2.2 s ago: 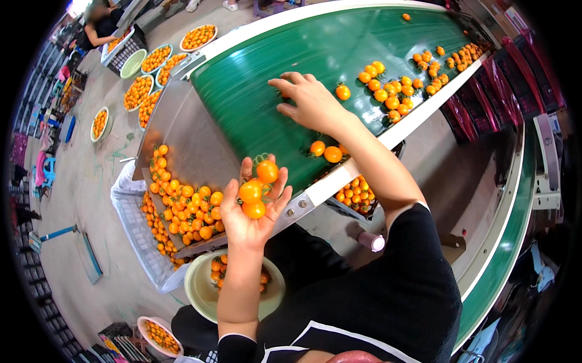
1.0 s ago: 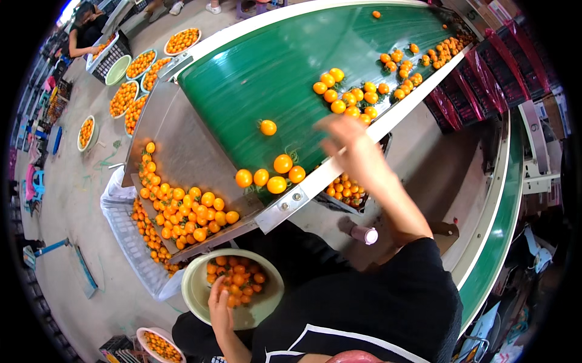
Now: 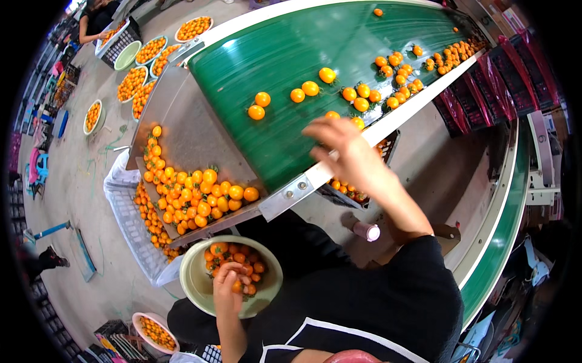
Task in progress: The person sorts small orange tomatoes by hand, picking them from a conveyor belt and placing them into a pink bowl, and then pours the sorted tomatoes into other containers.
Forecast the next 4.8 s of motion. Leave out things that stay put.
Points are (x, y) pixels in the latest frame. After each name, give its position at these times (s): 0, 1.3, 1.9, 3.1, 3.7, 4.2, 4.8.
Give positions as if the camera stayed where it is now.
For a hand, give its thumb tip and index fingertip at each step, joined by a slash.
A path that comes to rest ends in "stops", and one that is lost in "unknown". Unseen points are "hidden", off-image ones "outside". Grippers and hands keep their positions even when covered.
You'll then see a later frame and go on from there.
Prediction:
small yellow-orange tomato: hidden (273, 221) (250, 208) hidden hidden hidden hidden
pair of orange tomatoes: hidden hidden hidden (345, 78) (246, 279) hidden hidden
left hand: (234, 273)/(240, 264) (249, 205)/(275, 201) (236, 179)/(259, 162) (234, 275)/(230, 258) (226, 268)/(242, 255) (247, 267)/(238, 249) (242, 261)/(241, 253)
right hand: (316, 159)/(308, 135) (292, 156)/(282, 133) (326, 134)/(326, 115) (343, 84)/(342, 81) (288, 220)/(269, 194) (284, 78)/(281, 73) (300, 106)/(288, 97)

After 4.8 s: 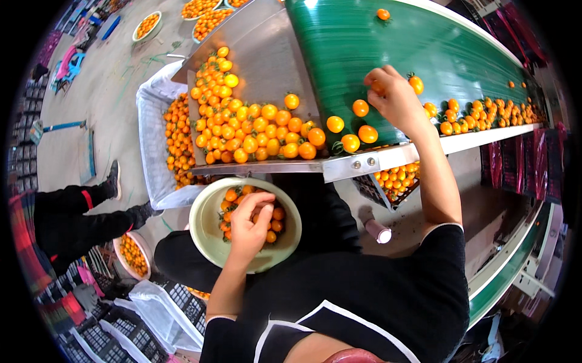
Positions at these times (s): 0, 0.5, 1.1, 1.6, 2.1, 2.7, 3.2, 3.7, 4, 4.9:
small orange tomato: hidden (301, 148) (248, 164) (255, 231) hidden hidden hidden hidden hidden hidden
small yellow-orange tomato: hidden hidden hidden hidden hidden hidden (386, 121) (270, 212) hidden hidden
small orange tomato: hidden hidden hidden hidden hidden hidden (428, 125) (311, 248) hidden hidden
left hand: (270, 206)/(272, 198) (312, 155)/(302, 138) (250, 163)/(246, 153) (254, 237)/(259, 224) (266, 231)/(268, 220) (397, 159)/(399, 130) (391, 124)/(391, 118) (271, 214)/(279, 201) (238, 234)/(236, 217) (251, 231)/(273, 225)
right hand: (375, 93)/(368, 81) (333, 221)/(320, 202) (406, 143)/(406, 128) (421, 96)/(423, 92) (393, 159)/(394, 141) (435, 167)/(435, 162) (427, 121)/(429, 102) (320, 261)/(306, 238) (313, 227)/(301, 209) (343, 243)/(336, 215)

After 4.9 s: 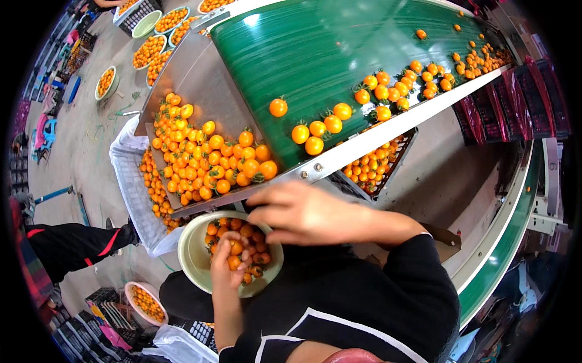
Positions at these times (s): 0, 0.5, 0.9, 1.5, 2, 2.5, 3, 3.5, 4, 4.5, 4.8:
small orange tomato: hidden (311, 141) (230, 256) hidden hidden hidden hidden hidden hidden hidden hidden
small orange tomato: hidden hidden hidden hidden (371, 89) (255, 243) hidden hidden hidden hidden hidden
small orange tomato: hidden hidden hidden hidden hidden hidden (369, 96) (335, 94) (231, 236) hidden hidden
small orange tomato: hidden hidden hidden hidden hidden hidden hidden hidden hidden (321, 100) (261, 206)
left hand: (217, 245)/(233, 237) (238, 245)/(244, 232) (242, 255)/(235, 239) (247, 245)/(258, 241) (257, 244)/(253, 231) (236, 228)/(267, 213) (249, 247)/(244, 234) (270, 248)/(275, 238) (222, 241)/(256, 228) (235, 251)/(226, 238) (229, 246)/(258, 222)
right hand: (274, 239)/(256, 219) (313, 150)/(307, 126) (335, 161)/(332, 141) (322, 179)/(317, 155) (371, 105)/(365, 82) (303, 221)/(288, 191) (363, 101)/(367, 88) (330, 105)/(329, 78) (266, 249)/(234, 231) (327, 114)/(322, 86) (273, 218)/(251, 191)

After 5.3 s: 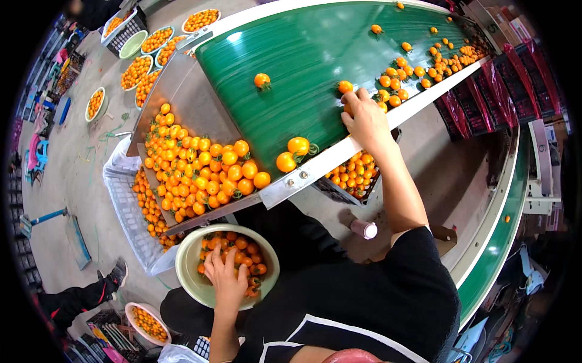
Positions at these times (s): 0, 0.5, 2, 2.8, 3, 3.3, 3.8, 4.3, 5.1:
small orange tomato: (349, 109) (311, 98) hidden hidden hidden hidden hidden hidden hidden
small orange tomato: hidden hidden (320, 127) (215, 265) hidden hidden hidden hidden hidden
small orange tomato: hidden hidden hidden hidden hidden (259, 139) (244, 260) (235, 258) hidden
left hand: (242, 267)/(235, 251) (258, 261)/(258, 252) (244, 264)/(240, 251) (222, 267)/(214, 254) (222, 266)/(212, 252) (243, 255)/(239, 242) (238, 249)/(243, 247) (218, 251)/(239, 239) (236, 257)/(229, 245)
right hand: (344, 113)/(348, 101) (311, 102)/(310, 93) (318, 139)/(315, 123) (299, 157)/(292, 128) (307, 156)/(302, 137) (266, 149)/(264, 143) (296, 111)/(294, 94) (267, 180)/(252, 153) (359, 106)/(351, 96)

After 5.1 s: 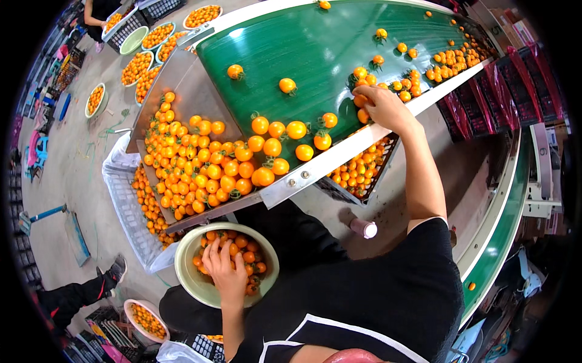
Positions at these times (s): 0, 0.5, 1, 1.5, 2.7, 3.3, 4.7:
small orange tomato: hidden (314, 147) (242, 259) hidden hidden hidden hidden
small orange tomato: hidden hidden hidden hidden (356, 99) (240, 267) hidden
left hand: (237, 256)/(229, 244) (240, 255)/(240, 247) (228, 243)/(250, 227) (233, 257)/(226, 245) (229, 256)/(221, 243) (225, 257)/(239, 251) (220, 172)/(211, 158)
right hand: (365, 104)/(357, 94) (310, 152)/(309, 138) (258, 269)/(240, 254) (314, 96)/(304, 73) (352, 112)/(353, 91) (291, 205)/(278, 186) (241, 157)/(222, 141)

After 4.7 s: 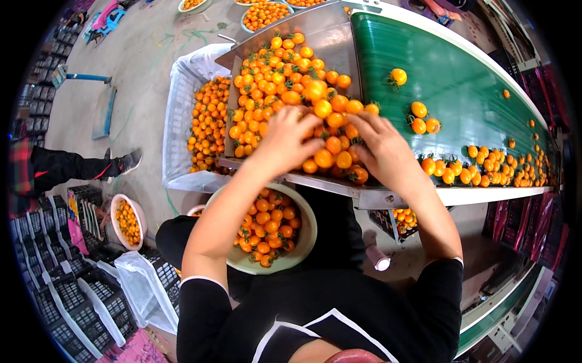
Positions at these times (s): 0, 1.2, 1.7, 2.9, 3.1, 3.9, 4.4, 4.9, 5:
small orange tomato: hidden hidden hidden (417, 188) (413, 193) (374, 195) (416, 256) (375, 267) (379, 267)
handful of orange tomatoes: hidden hidden hidden hidden hidden (316, 178) (402, 251) (364, 262) (364, 267)
left hand: (318, 141)/(317, 122) (314, 116)/(316, 96) (311, 92)/(315, 88) (241, 89)/(236, 78) (243, 96)/(240, 73) (319, 200)/(325, 144) (335, 123)/(322, 108) (360, 280)/(373, 255) (364, 255)/(377, 229)
right hand: (359, 146)/(353, 118) (404, 183)/(403, 172) (407, 184)/(406, 173) (407, 178)/(407, 167) (401, 177)/(401, 169) (393, 199)/(360, 166) (426, 237)/(406, 232) (377, 253)/(346, 237) (380, 251)/(359, 242)

